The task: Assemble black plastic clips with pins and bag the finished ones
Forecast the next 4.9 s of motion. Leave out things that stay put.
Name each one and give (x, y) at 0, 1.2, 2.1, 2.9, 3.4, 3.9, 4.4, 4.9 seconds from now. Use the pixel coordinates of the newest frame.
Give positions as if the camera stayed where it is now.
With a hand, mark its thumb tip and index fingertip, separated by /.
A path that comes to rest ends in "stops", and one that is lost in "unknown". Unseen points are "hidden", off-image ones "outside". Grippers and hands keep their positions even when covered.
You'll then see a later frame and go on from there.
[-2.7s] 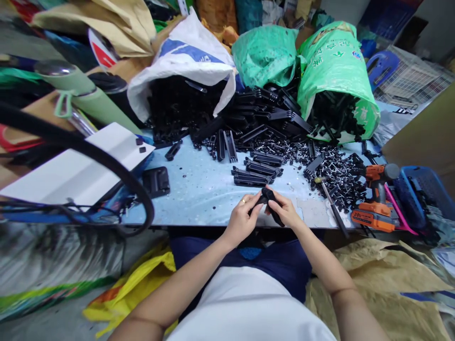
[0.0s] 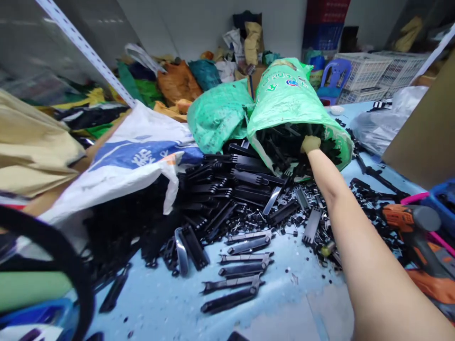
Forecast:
wide black plastic clip body: (238, 337) (238, 337) (261, 333) outside (249, 335) (259, 321) stops
forked black plastic strip: hidden hidden (303, 238) outside stops
right hand: (296, 154)/(304, 143) (283, 169)/(287, 153) (314, 252)/(315, 241) outside (319, 296)/(316, 284) (332, 237)/(334, 228) (326, 257)/(323, 249) outside

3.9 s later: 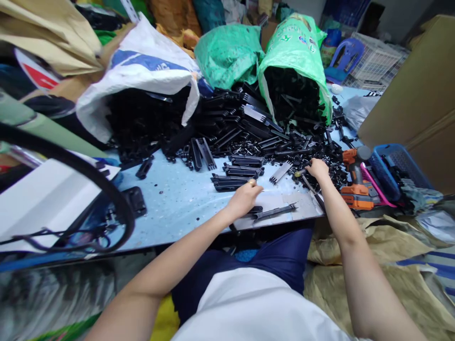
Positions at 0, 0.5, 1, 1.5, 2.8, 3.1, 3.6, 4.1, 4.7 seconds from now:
wide black plastic clip body: (250, 210) (250, 210) (246, 206) (246, 206) (237, 195) (232, 189) (228, 193) stops
narrow black plastic clip arm: (144, 168) (144, 168) (144, 168) (144, 168) (144, 168) (144, 168) (149, 163) (163, 175) (240, 205)
wide black plastic clip body: hidden hidden hidden hidden hidden hidden (233, 148) (261, 190) (261, 198)
left hand: (258, 189)/(261, 190) (216, 205)/(221, 208) (223, 207)/(225, 211) (231, 216)/(235, 209) (248, 200)/(243, 181) (244, 191)/(241, 176) (150, 155)/(145, 150) (168, 171)/(160, 177) (238, 203)/(237, 198)
right hand: (307, 166)/(310, 163) (301, 166)/(300, 165) (260, 202)/(260, 205) (256, 206)/(252, 207) (242, 154)/(248, 150) (232, 142)/(230, 133) (228, 155)/(232, 148) (255, 194)/(258, 182) (256, 201)/(253, 191)

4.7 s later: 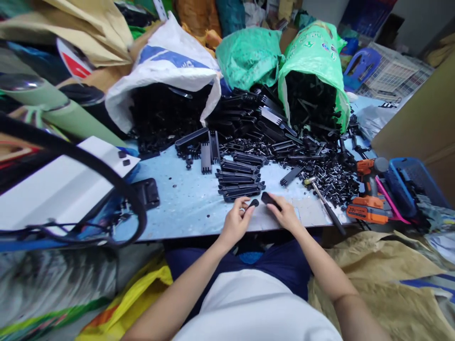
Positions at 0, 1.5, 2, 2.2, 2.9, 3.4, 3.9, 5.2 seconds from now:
narrow black plastic clip arm: (250, 207) (263, 211) (262, 209) (259, 206) (247, 198) hidden hidden (253, 221)
wide black plastic clip body: (272, 202) (277, 218) (274, 206) (267, 210) (253, 198) (253, 214) (238, 212) (262, 212)
forked black plastic strip: hidden hidden hidden hidden (300, 158) (306, 158) (276, 222) (289, 218)
left hand: (250, 205)/(249, 200) (266, 212)/(268, 201) (263, 212)/(268, 201) (258, 209)/(262, 193) (245, 203)/(248, 190) (255, 215)/(265, 211) (259, 214)/(262, 208) (281, 165)/(282, 166)
right hand: (267, 204)/(264, 194) (272, 204)/(266, 193) (266, 212)/(260, 194) (264, 205)/(258, 188) (247, 203)/(245, 187) (304, 155)/(301, 155) (275, 226)/(279, 220) (305, 200)/(304, 196)

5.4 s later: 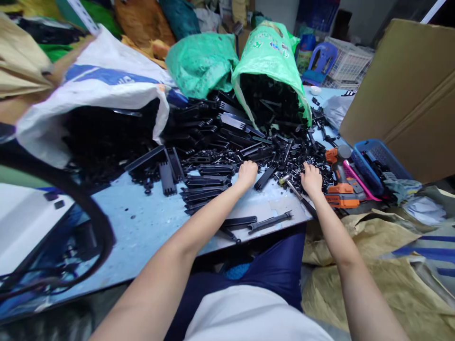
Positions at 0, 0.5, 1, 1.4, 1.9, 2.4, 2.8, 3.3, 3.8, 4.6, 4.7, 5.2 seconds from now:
narrow black plastic clip arm: (230, 235) (230, 235) (230, 235) (233, 250) (238, 276) (247, 318) hidden hidden hidden hidden hidden hidden
wide black plastic clip body: (240, 222) (240, 222) (239, 220) (239, 221) (239, 226) (245, 327) (215, 227) (202, 230) stops
forked black plastic strip: (270, 223) (270, 223) (270, 223) (271, 220) (270, 217) (285, 310) hidden hidden hidden hidden hidden hidden
left hand: (251, 170)/(254, 172) (202, 223)/(210, 221) (218, 222)/(221, 223) (250, 233)/(246, 216) (252, 230)/(248, 216) (211, 319)/(237, 292) (235, 235)/(229, 214) (238, 183)/(221, 175) (237, 197)/(223, 187) (236, 197)/(222, 187) (236, 198)/(223, 188) (239, 191)/(226, 183)
right hand: (301, 176)/(302, 169) (292, 172)/(292, 170) (250, 213)/(254, 212) (253, 226)/(250, 218) (260, 228)/(259, 216) (268, 305)/(255, 284) (272, 193)/(276, 182) (339, 165)/(351, 162) (332, 172)/(334, 172) (329, 171)/(333, 172) (328, 173)/(333, 173) (325, 163)/(328, 166)

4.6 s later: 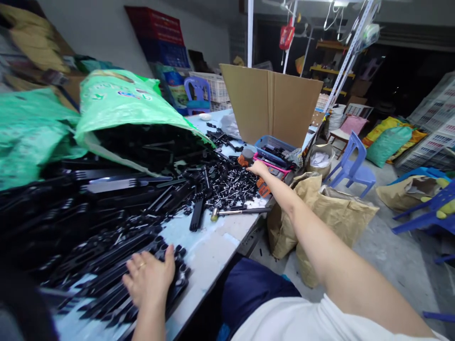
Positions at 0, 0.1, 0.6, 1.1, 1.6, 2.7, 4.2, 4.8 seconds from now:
orange cordless drill: (256, 170) (254, 171) (253, 167) (251, 164) (145, 183) (43, 244) (65, 309) (146, 184)
left hand: (168, 246)/(143, 252) (168, 247)/(143, 252) (169, 239)/(147, 244) (147, 225)/(127, 230) (172, 226)/(154, 223) (173, 234)/(143, 238) (178, 254)/(153, 251) (142, 246)/(140, 232)
right hand: (247, 167)/(251, 166) (247, 168)/(251, 166) (240, 163)/(244, 164) (236, 162)/(237, 161) (147, 198)/(147, 195) (73, 261)/(79, 250) (113, 298)/(108, 298) (155, 200)/(158, 198)

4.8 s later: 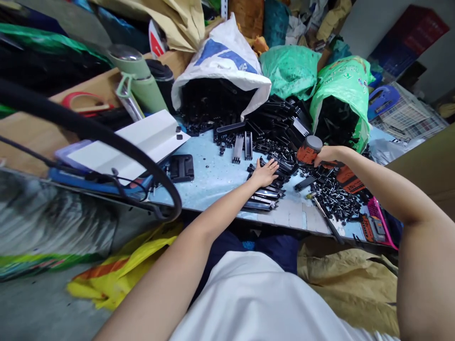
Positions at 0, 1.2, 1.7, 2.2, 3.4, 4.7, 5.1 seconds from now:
orange cordless drill: (327, 160) (313, 178) (313, 197) (336, 228) (372, 218) (371, 215) (375, 216)
left hand: (277, 175)/(280, 167) (276, 212)/(272, 189) (270, 213)/(271, 194) (268, 213)/(269, 194) (253, 208)/(257, 195) (245, 207)/(247, 200) (243, 206)/(238, 206)
right hand: (312, 167)/(314, 167) (303, 192)/(302, 186) (302, 206)/(302, 198) (320, 229)/(315, 217) (363, 202)/(366, 205) (362, 201)/(378, 206) (311, 181)/(311, 176)

